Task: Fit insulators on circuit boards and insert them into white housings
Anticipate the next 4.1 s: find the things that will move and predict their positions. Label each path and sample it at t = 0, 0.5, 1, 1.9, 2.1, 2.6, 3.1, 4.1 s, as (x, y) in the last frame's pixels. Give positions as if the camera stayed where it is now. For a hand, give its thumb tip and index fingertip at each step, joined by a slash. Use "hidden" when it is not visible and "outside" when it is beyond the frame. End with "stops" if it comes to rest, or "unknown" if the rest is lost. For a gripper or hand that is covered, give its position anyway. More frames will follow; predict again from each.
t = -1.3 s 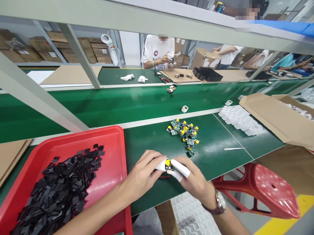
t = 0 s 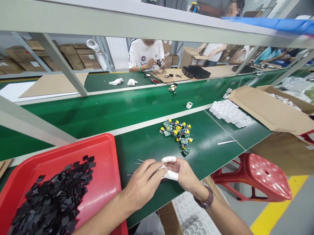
white plastic housing: (163, 170) (159, 147) (129, 116) (202, 96) stops
circuit board with yellow transformer: (160, 162) (159, 144) (128, 114) (145, 114) stops
white plastic housing: hidden hidden (229, 119) (158, 168) (151, 170) (155, 169) (157, 168) (157, 175)
circuit board with yellow transformer: (185, 152) (185, 152) (185, 152) (178, 162) (180, 165) (179, 165) (176, 166) (164, 174)
left hand: (160, 176)/(169, 172) (160, 150)/(162, 150) (136, 117)/(133, 116) (156, 170)/(162, 161) (152, 171)/(156, 161) (153, 174)/(159, 163) (155, 175)/(159, 162) (158, 176)/(163, 169)
right hand: (164, 174)/(162, 162) (213, 126)/(214, 123) (223, 118)/(225, 117) (181, 158)/(179, 159) (186, 165)/(178, 157) (182, 168)/(175, 158) (180, 171)/(178, 159) (172, 183)/(167, 171)

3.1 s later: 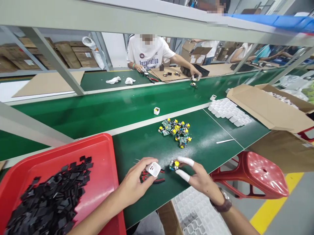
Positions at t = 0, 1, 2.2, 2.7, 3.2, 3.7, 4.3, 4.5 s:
white plastic housing: (154, 169) (154, 177) (168, 181) (174, 143) (167, 138) (146, 120) (142, 111) (142, 111)
circuit board with yellow transformer: (174, 165) (162, 175) (168, 177) (164, 143) (162, 138) (153, 126) (142, 110) (142, 110)
white plastic housing: hidden hidden hidden hidden hidden (218, 116) (160, 149) (160, 153)
circuit board with yellow transformer: hidden hidden hidden hidden hidden (182, 141) (180, 145) (179, 147)
left hand: (153, 174)/(157, 162) (156, 176)/(161, 169) (161, 177)/(169, 172) (158, 151)/(164, 148) (162, 147)/(162, 146) (144, 123)/(141, 122) (160, 153)/(166, 148) (159, 157)/(163, 149)
right hand: (179, 170)/(177, 158) (171, 183)/(165, 171) (167, 177)/(164, 165) (183, 151)/(181, 143) (213, 123)/(212, 120) (214, 118)/(212, 118) (177, 151)/(172, 145) (180, 148)/(177, 143)

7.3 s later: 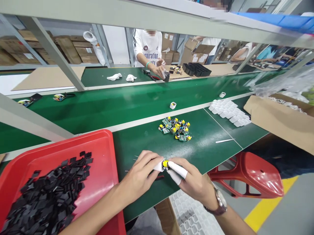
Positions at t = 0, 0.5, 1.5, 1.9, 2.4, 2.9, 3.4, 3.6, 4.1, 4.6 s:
white plastic housing: (159, 166) (162, 167) (173, 171) (176, 158) (179, 156) (172, 137) (143, 118) (133, 109) (149, 108) (149, 108)
circuit board with yellow transformer: (165, 164) (166, 166) (170, 170) (173, 160) (175, 157) (169, 137) (141, 114) (132, 107) (149, 107) (149, 107)
white plastic housing: hidden hidden hidden hidden hidden hidden (237, 122) (231, 123) (153, 149) (150, 161)
circuit board with yellow transformer: hidden hidden hidden hidden hidden hidden hidden hidden (179, 134) (172, 154)
left hand: (159, 169)/(167, 161) (159, 170)/(167, 163) (165, 176)/(173, 171) (164, 167)/(169, 161) (166, 168)/(171, 161) (160, 147)/(163, 146) (143, 120)/(142, 120) (138, 115)/(134, 112) (157, 151)/(161, 145) (152, 164)/(155, 155)
right hand: (173, 173)/(169, 162) (174, 175)/(169, 165) (169, 174)/(168, 160) (177, 166)/(175, 150) (176, 168)/(172, 157) (205, 133)/(205, 128) (234, 113)/(230, 119) (230, 119)/(228, 125) (181, 139)/(177, 134) (176, 159)/(174, 150)

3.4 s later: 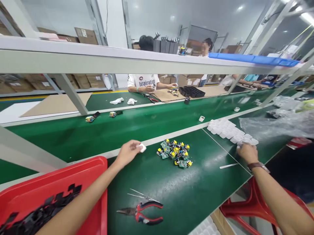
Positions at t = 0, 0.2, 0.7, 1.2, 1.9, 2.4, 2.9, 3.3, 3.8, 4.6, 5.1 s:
white plastic housing: (141, 148) (132, 137) (197, 135) stops
circuit board with yellow transformer: (140, 142) (132, 135) (146, 139) (146, 139) (146, 139) (146, 139) (146, 139) (146, 139) hidden hidden hidden
white plastic housing: (240, 145) (235, 146) (152, 180) (149, 196) (153, 202) (153, 202) (154, 205) (155, 206) (155, 208) (161, 220) (163, 216)
circuit board with yellow transformer: hidden hidden (180, 160) (173, 184) (163, 205) (162, 205) (162, 206) (161, 207) (162, 208) (164, 217) (163, 215)
left hand: (143, 145)/(142, 145) (137, 140)/(134, 135) (157, 183)/(160, 175) (150, 201)/(154, 189) (153, 207)/(158, 190) (151, 208)/(158, 191) (153, 209)/(160, 194) (152, 209)/(162, 195) (159, 214)/(165, 197) (161, 224)/(167, 207) (164, 225)/(165, 202)
right hand: (235, 135)/(233, 142) (233, 142)/(232, 148) (183, 166)/(178, 160) (179, 191)/(175, 180) (172, 215)/(168, 204) (171, 216)/(166, 204) (171, 216)/(167, 206) (172, 219)/(164, 209) (175, 219)/(164, 210) (168, 225)/(164, 201) (171, 215)/(166, 201)

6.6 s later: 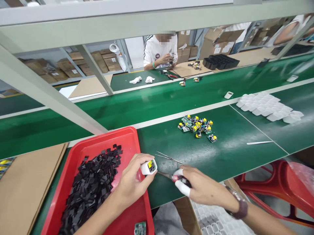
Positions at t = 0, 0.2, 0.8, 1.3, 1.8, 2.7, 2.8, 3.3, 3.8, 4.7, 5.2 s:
white plastic housing: (149, 167) (151, 175) (150, 181) (153, 186) (156, 192) (153, 189) (152, 189) (145, 175) (144, 167) (150, 167) (151, 167)
circuit board with yellow transformer: (152, 166) (154, 173) (155, 179) (159, 186) (163, 192) (159, 187) (158, 186) (156, 174) (156, 167) (159, 162) (160, 160)
red-handled pliers: (176, 178) (181, 178) (181, 179) (183, 192) (195, 191) (170, 170) (170, 170) (179, 148) (175, 155) stops
left hand: (152, 169)/(154, 161) (153, 177)/(158, 167) (149, 183)/(159, 173) (160, 187)/(165, 175) (158, 186)/(161, 184) (158, 190)/(160, 188) (160, 189)/(162, 184) (158, 179)/(155, 173) (156, 166)/(153, 161) (161, 167)/(158, 160) unknown
right hand: (178, 185)/(176, 183) (190, 185)/(184, 184) (198, 180)/(185, 183) (208, 199)/(188, 193) (217, 199)/(187, 184) (169, 176)/(172, 168) (170, 173)/(172, 167) (178, 154)/(179, 146) (164, 173)/(164, 152) (168, 172)/(161, 164) (170, 172)/(161, 166)

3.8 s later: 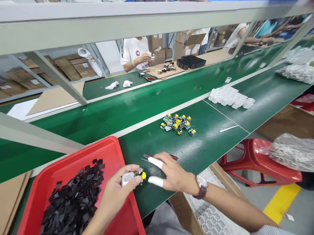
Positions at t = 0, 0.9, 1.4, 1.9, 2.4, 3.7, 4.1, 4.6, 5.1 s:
white plastic housing: (128, 179) (135, 177) (136, 176) (136, 176) (149, 182) (147, 183) (148, 182) (150, 184) (156, 186)
circuit board with yellow transformer: (141, 176) (144, 169) (145, 167) (151, 173) (159, 180) (155, 181) (155, 181) (155, 182) (156, 185)
left hand: (140, 175)/(138, 170) (147, 174)/(143, 167) unknown
right hand: (150, 179)/(148, 158) (154, 177)/(147, 171) (156, 177)/(147, 172) (156, 178)/(146, 177) (168, 187)/(160, 174) (167, 188)/(157, 180) (166, 188)/(156, 179) (165, 189)/(155, 180) (157, 190)/(155, 177)

